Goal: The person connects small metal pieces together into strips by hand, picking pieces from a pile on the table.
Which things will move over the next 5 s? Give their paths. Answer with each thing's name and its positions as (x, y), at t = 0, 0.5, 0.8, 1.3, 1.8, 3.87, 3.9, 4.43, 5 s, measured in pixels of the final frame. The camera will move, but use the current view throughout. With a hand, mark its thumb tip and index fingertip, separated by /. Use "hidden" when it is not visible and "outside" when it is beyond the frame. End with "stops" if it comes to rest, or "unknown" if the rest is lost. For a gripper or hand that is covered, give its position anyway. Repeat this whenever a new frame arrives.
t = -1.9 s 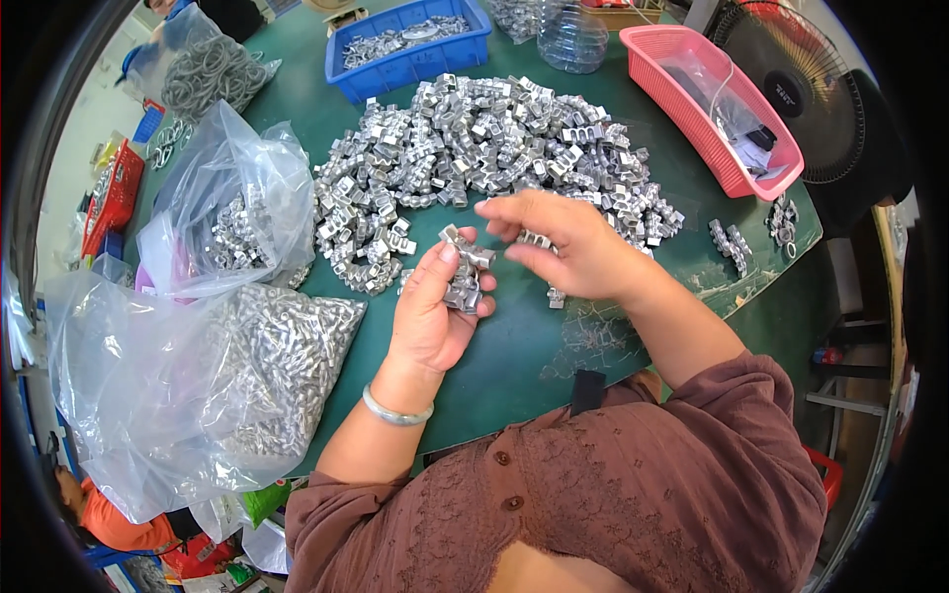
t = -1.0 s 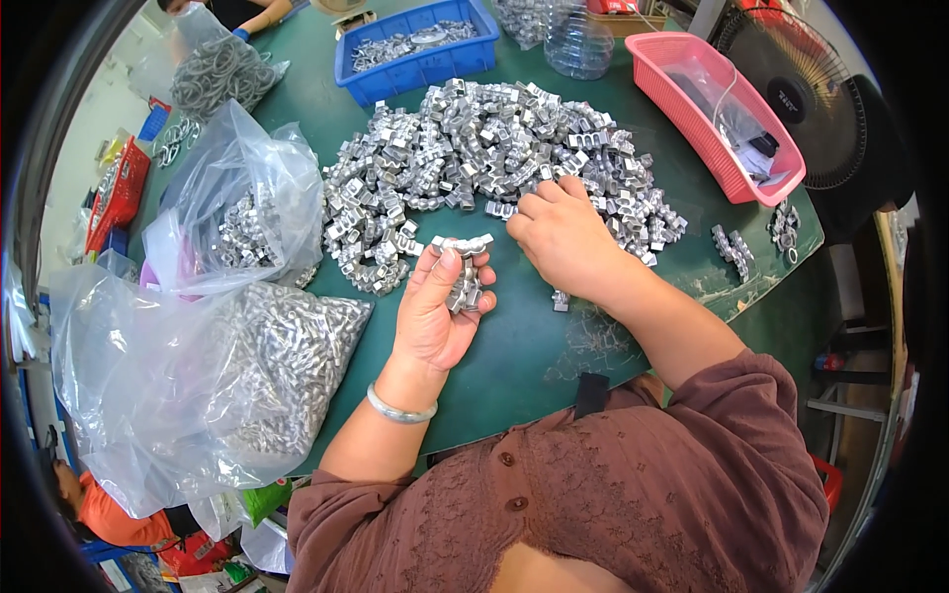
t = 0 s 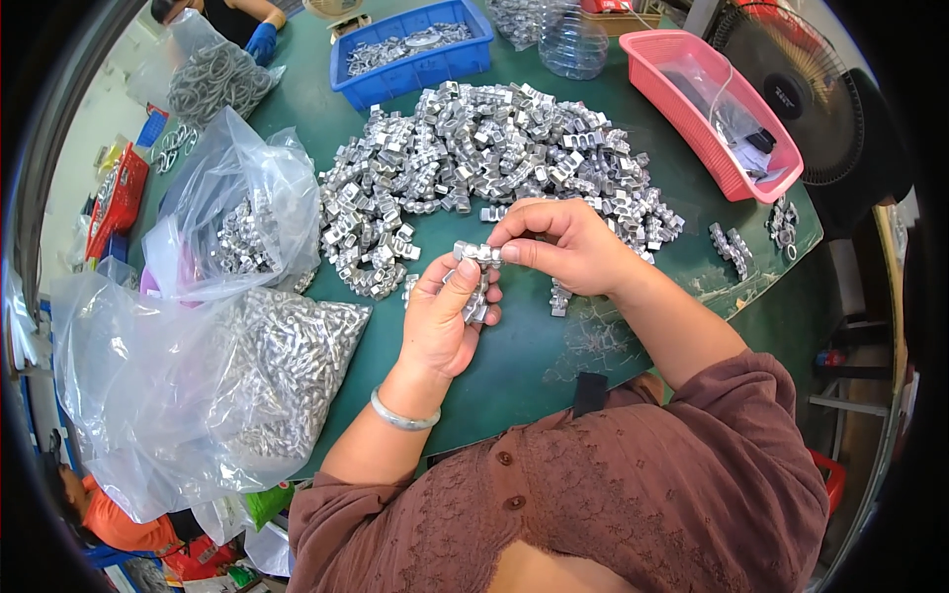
handful of silver metal pieces: (474, 302) (478, 304) (473, 296) (456, 273) (447, 279) (451, 295) (451, 295) (455, 297) (442, 290)
silver metal strip: hidden hidden hidden hidden hidden (465, 241) (465, 241) (463, 247) (445, 260)
left hand: (468, 262)/(477, 257) (471, 267)/(478, 261) (460, 254)/(476, 251) (457, 265)/(455, 231) (436, 253)/(436, 240) (441, 254)/(445, 229) (441, 254)/(445, 228) (445, 260)/(446, 227) (425, 253)/(437, 239)
right hand: (510, 254)/(498, 247) (516, 259)/(506, 251) (509, 232)/(497, 221) (437, 38)/(435, 31) (513, 189)/(503, 173) (501, 249)/(486, 222) (501, 248)/(486, 220) (502, 252)/(483, 215) (528, 205)/(514, 194)

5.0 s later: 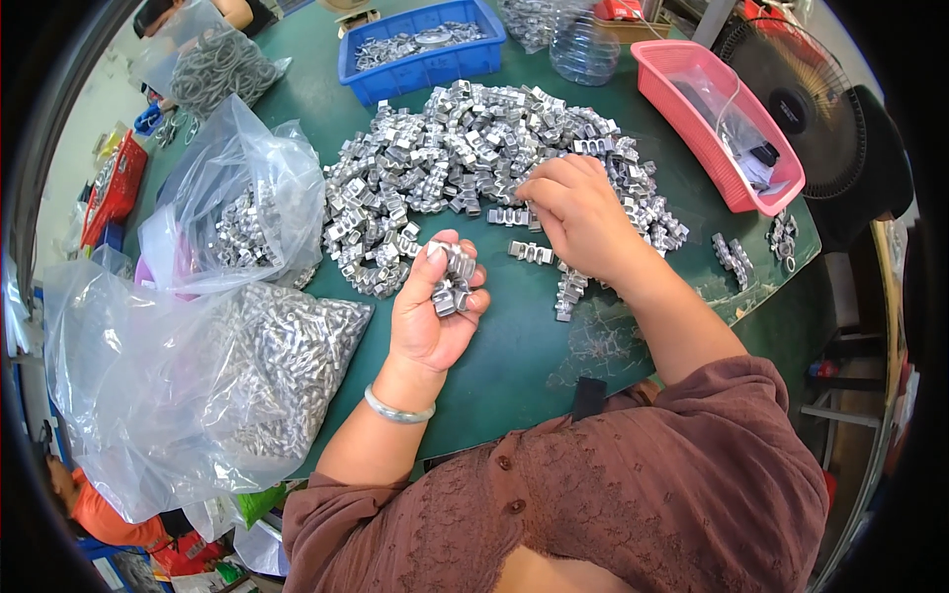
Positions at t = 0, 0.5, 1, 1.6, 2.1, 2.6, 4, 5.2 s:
handful of silver metal pieces: (449, 291) (461, 295) (468, 302) (474, 306) (461, 303) stops
silver metal strip: (510, 216) (510, 216) (490, 237) (490, 251) (466, 267) (463, 266) hidden hidden
silver metal strip: (531, 254) (531, 254) (531, 254) (531, 254) (531, 254) (528, 260) (487, 250) (465, 265)
left hand: (433, 251)/(446, 238) (458, 262)/(453, 246) (465, 260)/(467, 250) (462, 254)/(475, 260) (441, 258)/(475, 252) (436, 264)/(466, 238) (456, 260)/(461, 250) (444, 255)/(460, 239)
right hand: (538, 208)/(525, 196) (531, 221)/(533, 220) (520, 238)/(515, 233) (517, 246)/(496, 243) (530, 235)/(516, 224) (545, 260)/(544, 246) (518, 262)/(509, 227) (536, 220)/(523, 196)

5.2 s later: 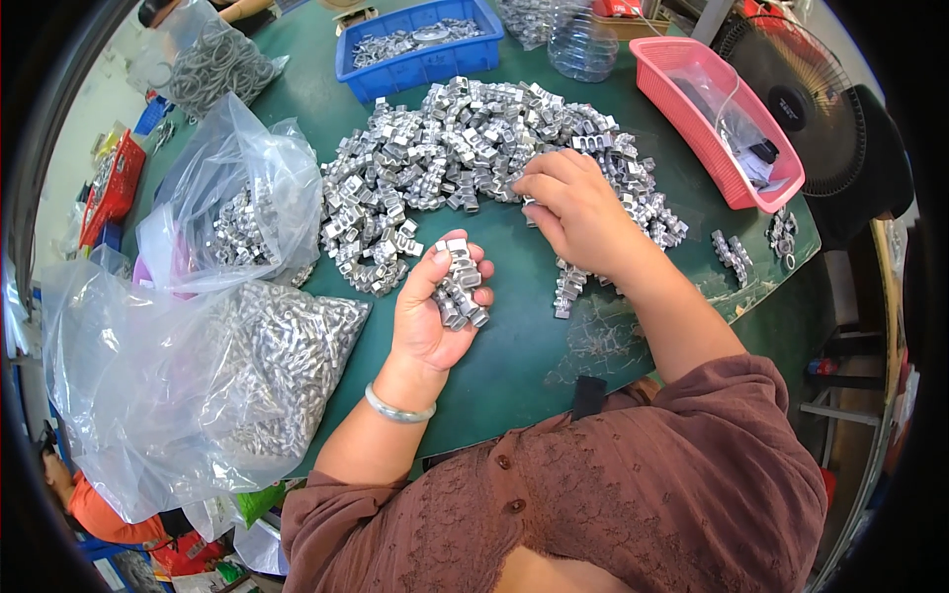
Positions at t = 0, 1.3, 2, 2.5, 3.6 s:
silver metal strip: (529, 208) (490, 229) (482, 241) (463, 253) hidden
left hand: (440, 252)/(457, 236) (451, 254)/(469, 238) (451, 246)/(480, 257) (445, 255)/(465, 236) (182, 191)/(176, 187)
right hand: (533, 216)/(520, 192) (521, 214)/(504, 215) (511, 234)/(490, 232) (517, 243)/(502, 231) (525, 192)/(513, 184)

